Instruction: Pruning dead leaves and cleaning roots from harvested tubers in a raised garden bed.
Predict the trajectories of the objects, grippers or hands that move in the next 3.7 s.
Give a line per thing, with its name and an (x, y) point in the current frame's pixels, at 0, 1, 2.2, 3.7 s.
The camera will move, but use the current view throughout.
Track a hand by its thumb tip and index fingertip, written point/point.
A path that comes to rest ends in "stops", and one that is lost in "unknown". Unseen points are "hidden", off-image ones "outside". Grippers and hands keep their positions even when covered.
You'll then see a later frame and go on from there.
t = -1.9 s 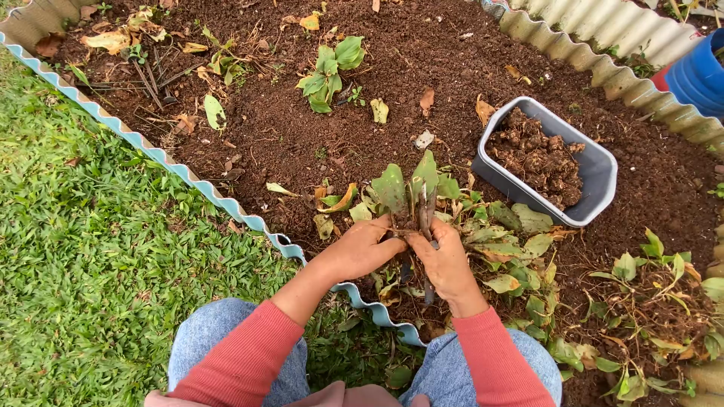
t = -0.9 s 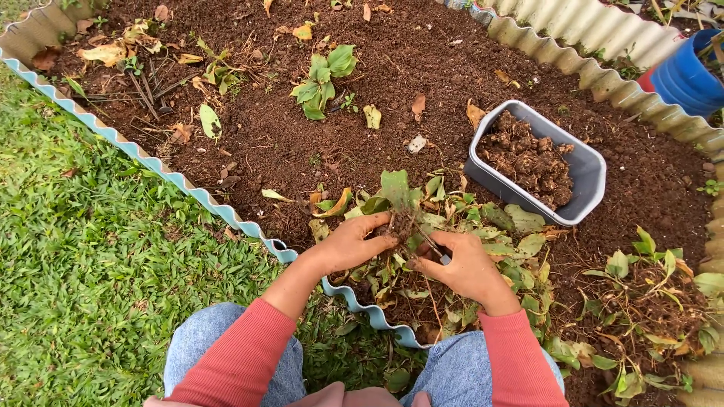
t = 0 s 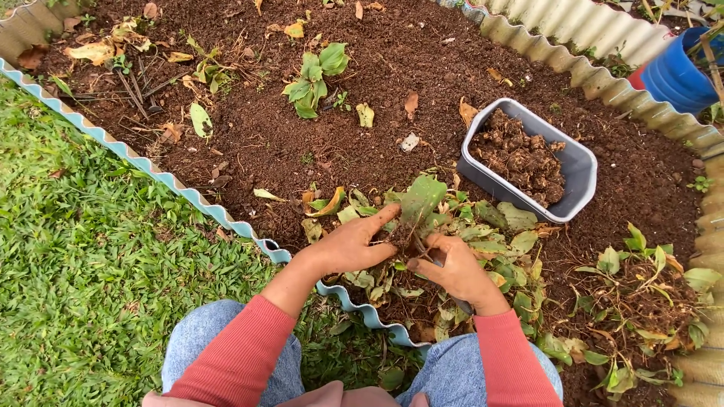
pruning shears: (428, 254) (423, 260) (442, 229) (443, 231)
small tuber plant with broad leaves: (405, 232) (403, 238) (417, 224) (416, 232)
left hand: (392, 250)/(396, 200) (387, 263)/(397, 218) (411, 232)/(404, 235) (413, 249)/(407, 243)
right hand: (408, 266)/(424, 262) (406, 279)/(411, 257) (417, 244)/(417, 229) (425, 239)/(420, 228)

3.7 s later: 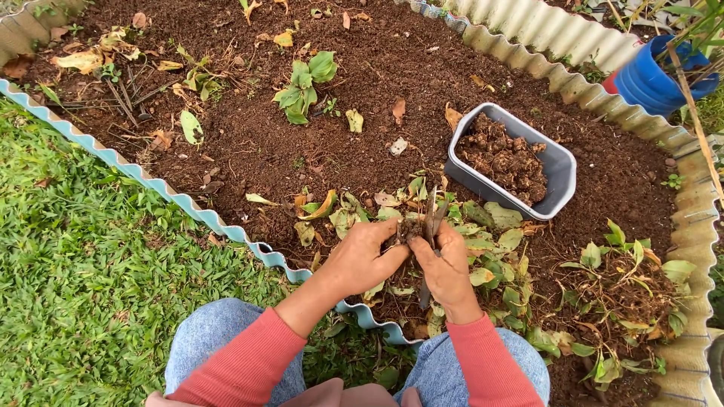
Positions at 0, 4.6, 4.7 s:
tuber plant with long stringy roots: (201, 78) (279, 138) (283, 153)
left hand: (402, 247)/(397, 242) (265, 146)/(272, 145) (268, 155)/(282, 159)

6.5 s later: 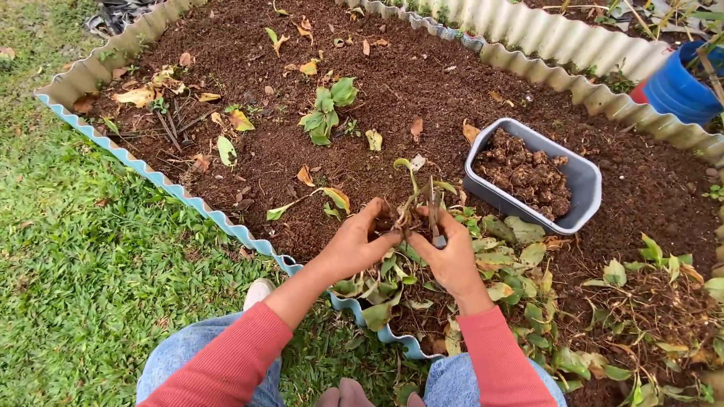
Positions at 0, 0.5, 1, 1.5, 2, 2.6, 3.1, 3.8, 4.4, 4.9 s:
pruning shears: (436, 220) (441, 221) (436, 223) (436, 245) (451, 234) (429, 242) (446, 245) (437, 238) (445, 242) (448, 242)
tuber plant with long stringy roots: (403, 215) (404, 211) (405, 211) (399, 216) (385, 204) (398, 220) (399, 204) (410, 209) stops
left hand: (397, 237)/(396, 215) (394, 225)/(398, 211) (391, 223)/(393, 208) (394, 230)/(394, 210) (392, 216)/(392, 200) (405, 239)/(397, 219) (391, 200)/(388, 198) (419, 223)/(409, 202) (418, 226)/(414, 194) (410, 211)/(405, 189)
right hand: (409, 235)/(415, 214) (416, 227)/(417, 219) (418, 231)/(415, 215) (421, 259)/(432, 227) (432, 249)/(448, 231) (418, 260)/(436, 238) (439, 259)/(455, 251) (419, 248)/(435, 242) (422, 247)/(436, 247) (428, 251)/(445, 253)

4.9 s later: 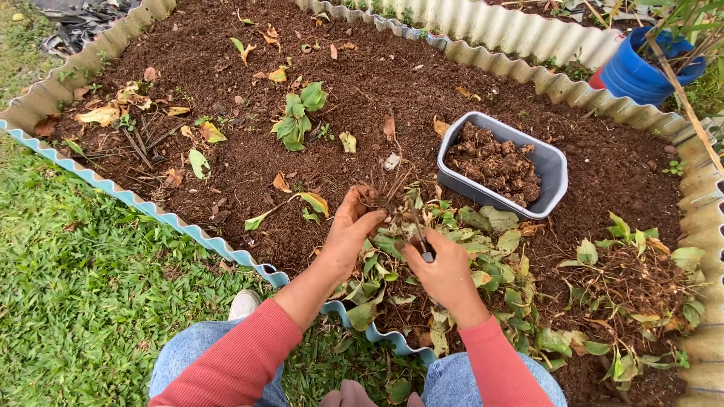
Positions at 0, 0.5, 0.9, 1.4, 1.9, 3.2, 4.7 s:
pruning shears: (421, 237) (417, 236) (415, 237) (419, 243) (440, 235) (489, 238) (452, 242)
tuber plant with long stringy roots: (381, 203) (388, 208) (388, 213) (394, 223) (392, 227) hidden hidden
left hand: (381, 210)/(376, 189) (386, 217)/(387, 205) (390, 223)/(387, 215) (397, 235)/(393, 219) (392, 240)/(389, 218) (349, 289)/(350, 270) (415, 249)/(405, 213)
right hand: (402, 249)/(420, 249) (404, 251)/(423, 242) (402, 258)/(423, 242) (403, 259)/(424, 241) (424, 238)/(415, 229) (483, 222)/(475, 220) (431, 248)/(437, 229)

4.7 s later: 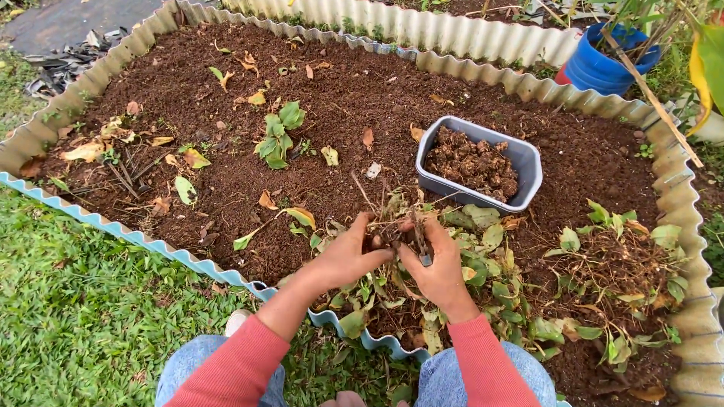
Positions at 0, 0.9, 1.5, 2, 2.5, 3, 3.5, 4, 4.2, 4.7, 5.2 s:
pruning shears: (421, 240) (429, 238) (434, 237) (480, 297) hidden hidden hidden (435, 235) (454, 230) (401, 252) (403, 250)
tuber clump with yellow-edged leaves: (388, 230) (395, 229) (400, 237) (380, 225) (373, 224) (382, 225) (383, 218) (370, 215) (355, 228) (373, 219) (372, 222)
left hand: (388, 250)/(377, 217) (385, 238)/(390, 236) (379, 242)/(390, 241) (359, 221)/(377, 221) (354, 219)/(368, 218) (369, 227)/(360, 210) (369, 227)/(364, 210) (368, 226)/(377, 210) (343, 213)/(352, 209) (358, 217)/(364, 203) (355, 220)/(359, 208)
right hand: (402, 247)/(407, 228) (415, 248)/(414, 227) (421, 239)/(423, 227) (446, 249)/(450, 232) (392, 280)/(388, 271) (386, 266)/(399, 265) (390, 269)/(396, 254) (427, 230)/(415, 239) (476, 211)/(443, 213) (388, 269)/(403, 240) (389, 262)/(407, 243)

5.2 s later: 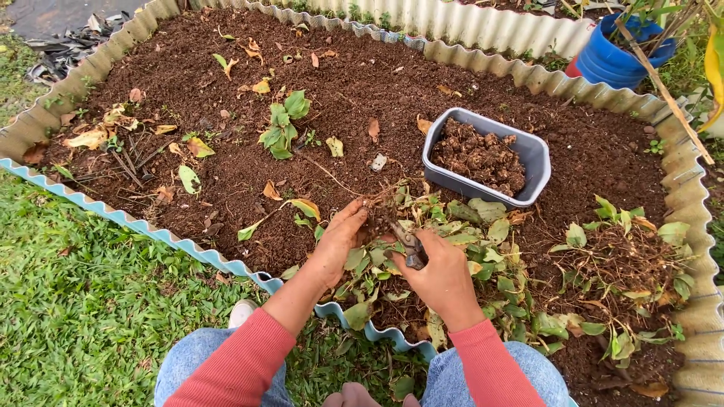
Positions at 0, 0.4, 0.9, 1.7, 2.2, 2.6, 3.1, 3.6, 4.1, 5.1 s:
pruning shears: (411, 244) (411, 242) (420, 247) (413, 249) (425, 235) (424, 241) (424, 249) (421, 252) (430, 244) (428, 250)
left hand: (363, 212)/(366, 200) (371, 215)/(380, 204) (373, 216)/(380, 203) (385, 225)/(381, 201) (385, 227)/(382, 199) (383, 240)/(375, 190) (372, 242)/(375, 203) (372, 242)/(374, 211) (356, 211)/(368, 192) (389, 244)/(385, 198)
right hand: (397, 255)/(416, 237) (394, 259)/(408, 233) (404, 259)/(418, 236) (398, 260)/(412, 242) (408, 247)/(413, 241) (413, 264)/(430, 228) (419, 268)/(432, 236) (414, 276)/(426, 240) (415, 258)/(429, 235) (410, 266)/(421, 233)

